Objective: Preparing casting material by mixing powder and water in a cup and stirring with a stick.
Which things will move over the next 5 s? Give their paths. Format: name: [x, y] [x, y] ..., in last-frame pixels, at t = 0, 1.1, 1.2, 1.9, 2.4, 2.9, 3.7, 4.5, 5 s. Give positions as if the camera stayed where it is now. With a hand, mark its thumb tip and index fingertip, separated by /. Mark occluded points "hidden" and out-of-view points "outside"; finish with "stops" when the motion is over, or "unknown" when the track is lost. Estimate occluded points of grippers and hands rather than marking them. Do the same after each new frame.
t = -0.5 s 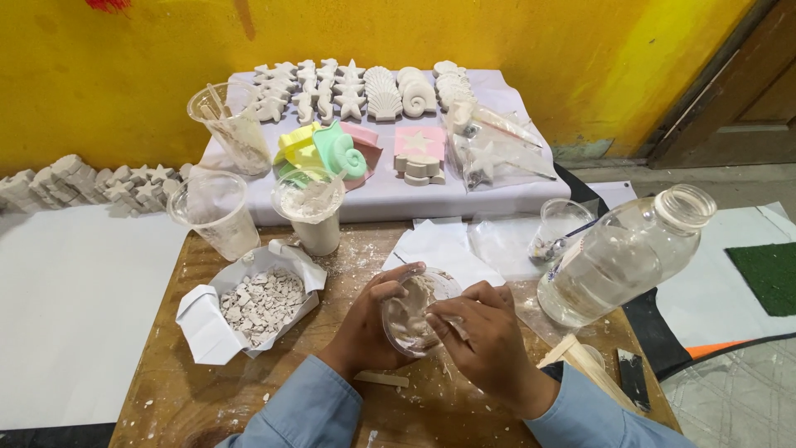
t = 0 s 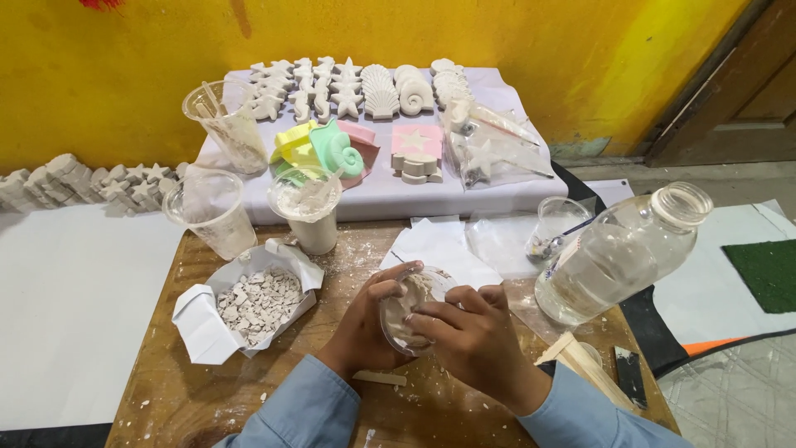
wooden stirring stick: [415, 325] [428, 331] [422, 313] [426, 336] [430, 337] [420, 320] [418, 314] [420, 295] [419, 298]
left hand: [432, 345]/[403, 287] [435, 343]/[409, 289] [434, 347]/[408, 292] [437, 345]/[410, 295] [435, 343]/[411, 296] [439, 349]/[410, 295] [438, 343]/[410, 294] [438, 341]/[414, 289] [430, 336]/[421, 292]
right hand: [440, 314]/[414, 324] [432, 312]/[432, 322] [454, 310]/[430, 317] [440, 325]/[424, 327] [441, 332]/[440, 333] [448, 305]/[422, 315] [443, 314]/[421, 321] [450, 311]/[422, 311] [427, 318]/[423, 310]

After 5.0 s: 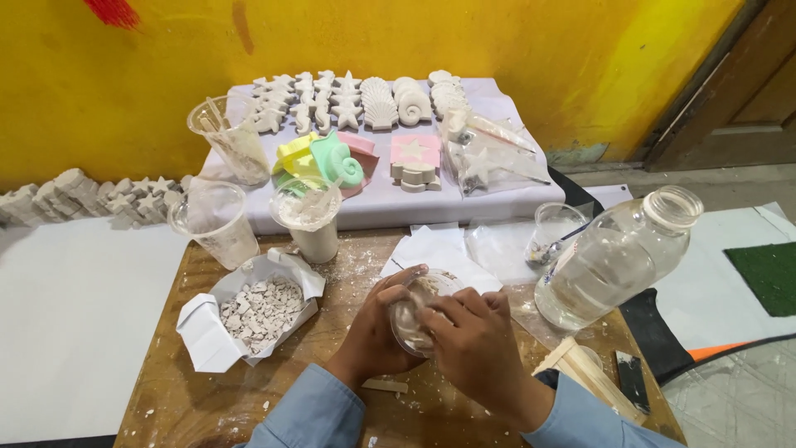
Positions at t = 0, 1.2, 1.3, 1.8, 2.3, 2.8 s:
wooden stirring stick: [418, 305] [419, 287] [418, 294] [425, 310] [424, 299] [425, 322]
left hand: [430, 342]/[420, 299] [444, 344]/[412, 288] stops
right hand: [427, 324]/[423, 317] [440, 296]/[421, 302] [447, 307]/[425, 311] [445, 313]/[428, 317] [451, 307]/[430, 316] [432, 324]/[420, 318]

